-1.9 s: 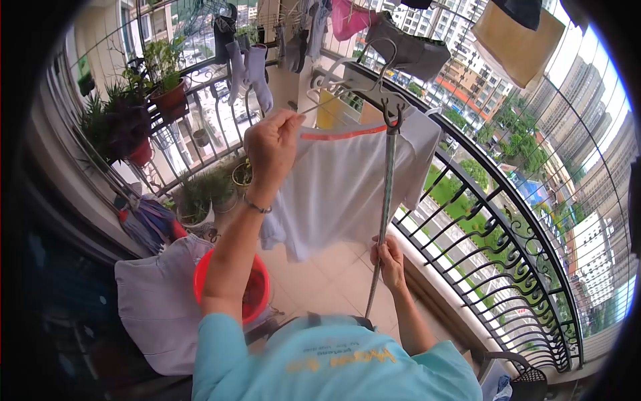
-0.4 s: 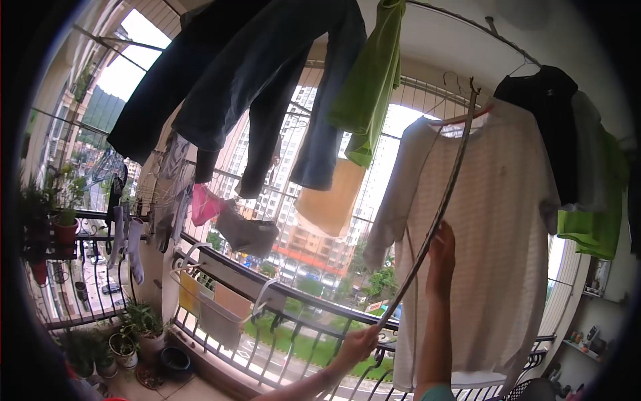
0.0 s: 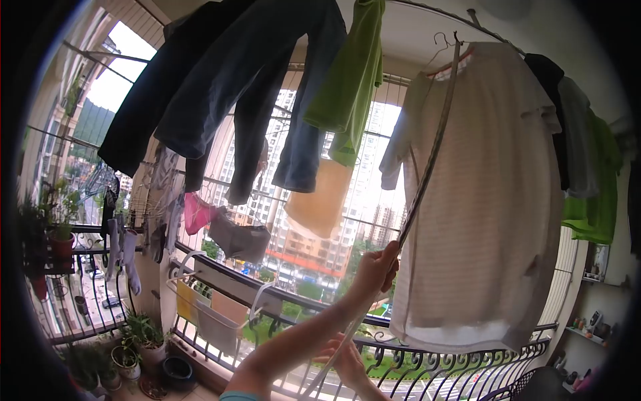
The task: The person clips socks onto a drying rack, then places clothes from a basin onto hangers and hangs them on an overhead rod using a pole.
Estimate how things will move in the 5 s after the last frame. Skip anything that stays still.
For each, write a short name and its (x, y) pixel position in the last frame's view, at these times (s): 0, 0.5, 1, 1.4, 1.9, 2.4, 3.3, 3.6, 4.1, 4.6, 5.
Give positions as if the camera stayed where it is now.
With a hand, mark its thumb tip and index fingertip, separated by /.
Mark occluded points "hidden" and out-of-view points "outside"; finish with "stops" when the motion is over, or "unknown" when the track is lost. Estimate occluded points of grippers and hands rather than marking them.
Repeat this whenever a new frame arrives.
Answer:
white T-shirt on an orange hanger: (476, 195) (456, 128) (460, 60) (427, 59) (425, 86) (432, 109) hidden hidden hidden hidden hidden
metal clothes pole: (409, 223) (417, 193) (413, 135) (411, 129) (400, 163) (369, 208) (302, 376) (283, 370) (271, 357) (268, 355) (266, 351)
left hand: (394, 243)/(395, 269) (343, 270)/(346, 269) (299, 309)/(302, 312) (279, 330)/(282, 335) (258, 354)/(260, 359) (239, 388)/(242, 391) outside outside outside unknown
right hand: (349, 343)/(330, 336) (393, 254)/(380, 265) (400, 168)/(393, 177) (398, 164)/(395, 173) (388, 186)/(382, 200) (333, 306)/(332, 306) (292, 369)/(293, 368) (278, 355)/(279, 356) (264, 338)/(268, 342) (259, 340)/(264, 342) (277, 380)/(278, 383)

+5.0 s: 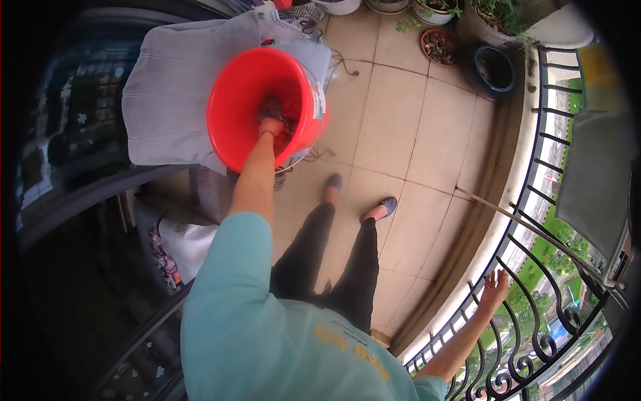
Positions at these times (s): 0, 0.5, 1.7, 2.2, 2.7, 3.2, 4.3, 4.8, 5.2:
blue and pink patterned underwear: (276, 113) (242, 124) (505, 361) (570, 326) (570, 335) (558, 335) (516, 303) (537, 289) (552, 301)
left hand: (283, 128)/(279, 129) (186, 119)/(190, 121) unknown
right hand: (508, 274)/(504, 269) (465, 254)/(462, 249) (565, 342)/(571, 323) unknown

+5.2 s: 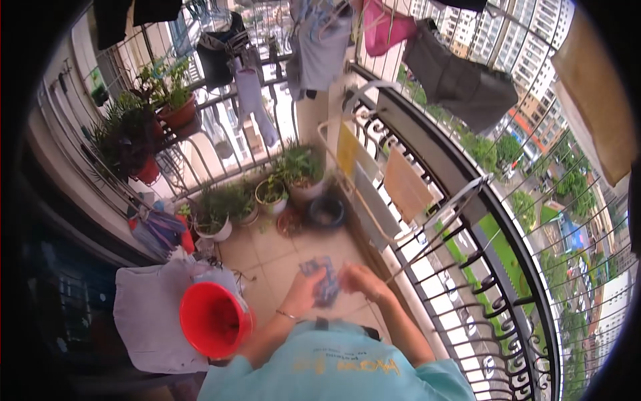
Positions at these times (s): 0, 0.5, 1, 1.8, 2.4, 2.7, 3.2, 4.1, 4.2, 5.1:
blue and pink patterned underwear: (322, 281) (323, 287) (316, 262) (277, 210) (277, 239) (277, 240) (280, 232) (277, 238) (277, 241) (271, 248)
white wire hanger: hidden hidden hidden hidden (316, 11) (328, 8) (352, 15) (347, 15) (356, 16) (356, 26)
left hand: (324, 267)/(328, 263) (306, 271)/(317, 271) (303, 246)/(308, 244) (261, 198)/(271, 194) (258, 218)/(266, 213) (258, 218)/(267, 213) (270, 215)/(278, 211) (265, 214)/(273, 210) (264, 220)/(273, 215) (253, 225)/(262, 220)
right hand: (347, 264)/(342, 278) (335, 271)/(333, 274) (322, 250)/(324, 243) (340, 159)/(343, 150) (332, 14)/(332, 18) (346, 6)/(346, 3) (367, 6)/(364, 4) (364, 5)/(362, 3) (377, 6)/(375, 4) (377, 22)/(377, 16)

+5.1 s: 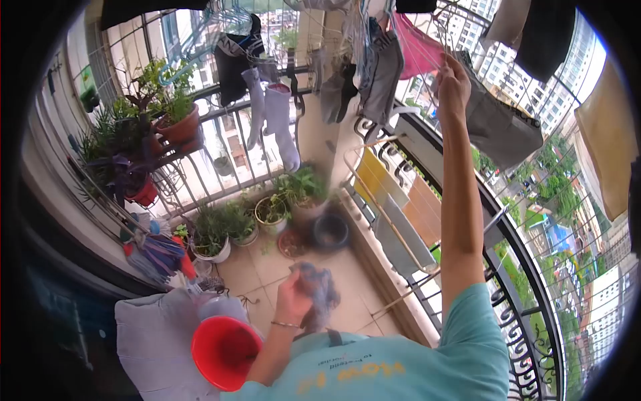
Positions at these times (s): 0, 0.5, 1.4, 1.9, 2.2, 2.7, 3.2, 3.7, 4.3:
blue and pink patterned underwear: (319, 293) (335, 253) (371, 273) (367, 281) (366, 273) (373, 290) (370, 293) (363, 281) (355, 283)
white wire hanger: (421, 60) (400, 215) (369, 254) (366, 269) (366, 269) (369, 277) (366, 278) (364, 278) (359, 282)
left hand: (296, 270)/(306, 263) (307, 225)/(320, 217) (317, 230)/(330, 225) (316, 254)/(316, 256) (316, 255)/(316, 258) (336, 274)/(341, 279) (331, 277)/(333, 275) (322, 267)/(320, 265) (322, 272)/(318, 270)
right hand: (445, 63)/(443, 54) (436, 199)/(430, 193) (414, 257)/(408, 266) (410, 272)/(412, 275) (414, 268)/(413, 272) (414, 268)/(414, 271) (407, 276)/(409, 280) (403, 273)/(404, 277) (397, 279)/(397, 279)

